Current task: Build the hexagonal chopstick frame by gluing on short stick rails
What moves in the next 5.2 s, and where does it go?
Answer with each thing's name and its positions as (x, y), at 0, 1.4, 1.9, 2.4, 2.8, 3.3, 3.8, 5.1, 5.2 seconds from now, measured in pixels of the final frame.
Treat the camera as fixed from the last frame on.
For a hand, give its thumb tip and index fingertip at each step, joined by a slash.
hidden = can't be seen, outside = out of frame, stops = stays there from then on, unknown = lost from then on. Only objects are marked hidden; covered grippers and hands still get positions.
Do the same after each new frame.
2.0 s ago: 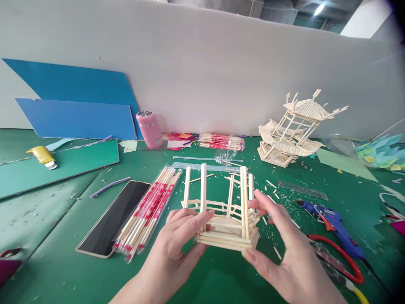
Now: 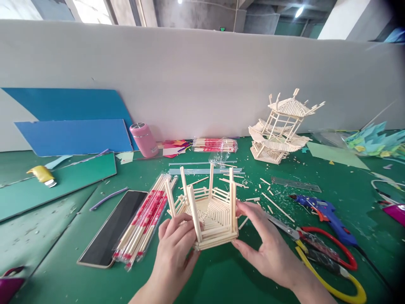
hexagonal chopstick frame: (206, 215) hidden hidden (206, 213) (208, 215) (211, 218) (213, 224) (212, 214) (213, 214)
short wooden stick: hidden hidden hidden (238, 178) (244, 183) (255, 193) (253, 238) (256, 198) (257, 200)
right hand: (242, 240)/(237, 204) (234, 181)/(233, 176) (229, 182)/(228, 177) (241, 184)/(239, 179) (227, 187)/(226, 182) (250, 190)/(248, 195) (238, 246)/(239, 240) (240, 201)/(237, 209) (240, 203)/(239, 212)

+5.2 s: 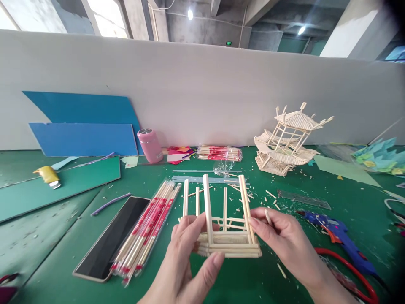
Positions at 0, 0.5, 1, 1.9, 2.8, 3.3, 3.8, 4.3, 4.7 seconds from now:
short wooden stick: (268, 217) (258, 209) (218, 221) (226, 218) (238, 219) (233, 219) (232, 219) stops
left hand: (213, 251)/(210, 214) (221, 222)/(226, 222) (222, 225)/(223, 230) (225, 208)/(216, 232) (224, 220)/(214, 228) (219, 221)/(211, 228) (218, 216)/(209, 229) (215, 206)/(208, 227) (215, 208)/(210, 229)
right hand: (250, 220)/(247, 229) (268, 218)/(253, 201) (233, 218)/(225, 225) (239, 218)/(231, 229) (263, 222)/(258, 215) (258, 222)/(249, 221) (256, 220)/(248, 222) stops

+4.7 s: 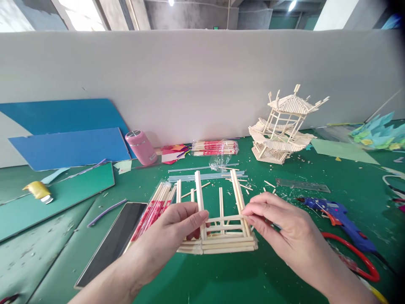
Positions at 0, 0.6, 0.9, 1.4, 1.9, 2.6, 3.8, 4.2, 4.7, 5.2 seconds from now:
hexagonal chopstick frame: (215, 226) (216, 227) (214, 227) (210, 227) (215, 229) (217, 230) (214, 229) (214, 229) (213, 229) (208, 236)
short wooden stick: (225, 218) (224, 217) (219, 217) (210, 217) (220, 220) (222, 222) (223, 220) (222, 220) (221, 220) (252, 219)
left hand: (209, 210)/(206, 231) (210, 213)/(208, 232) (200, 216)/(197, 218) (193, 216)/(194, 214) (209, 217)/(207, 227) (210, 212)/(211, 231) (209, 213)/(203, 232) (208, 213)/(202, 231) (208, 216)/(204, 232) (193, 227)/(194, 240)
right hand: (252, 217)/(242, 219) (250, 216)/(239, 219) (270, 201)/(258, 198) (270, 209)/(261, 204) (246, 220)/(235, 223) (247, 221)/(237, 224) (250, 223)/(245, 228) (250, 223)/(246, 230) (249, 222)/(245, 229) (280, 228)/(281, 233)

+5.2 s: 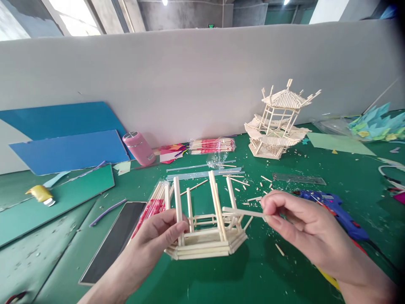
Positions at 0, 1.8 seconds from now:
hexagonal chopstick frame: (202, 230) (208, 215)
short wooden stick: (244, 212) (266, 291)
left hand: (188, 222)/(190, 234) (255, 290)/(257, 296)
right hand: (269, 219)/(271, 223) (314, 267)/(307, 255)

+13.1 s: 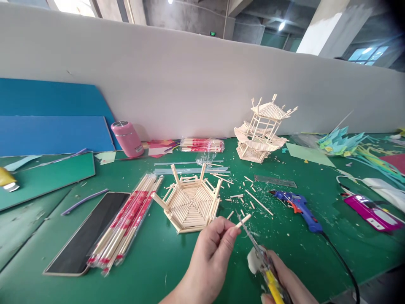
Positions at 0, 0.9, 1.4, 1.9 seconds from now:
short wooden stick: (241, 223) (241, 232) (238, 236) (237, 232)
left hand: (240, 227)/(239, 244) (231, 244)/(240, 247) (234, 243)/(241, 248) (236, 231)/(242, 242)

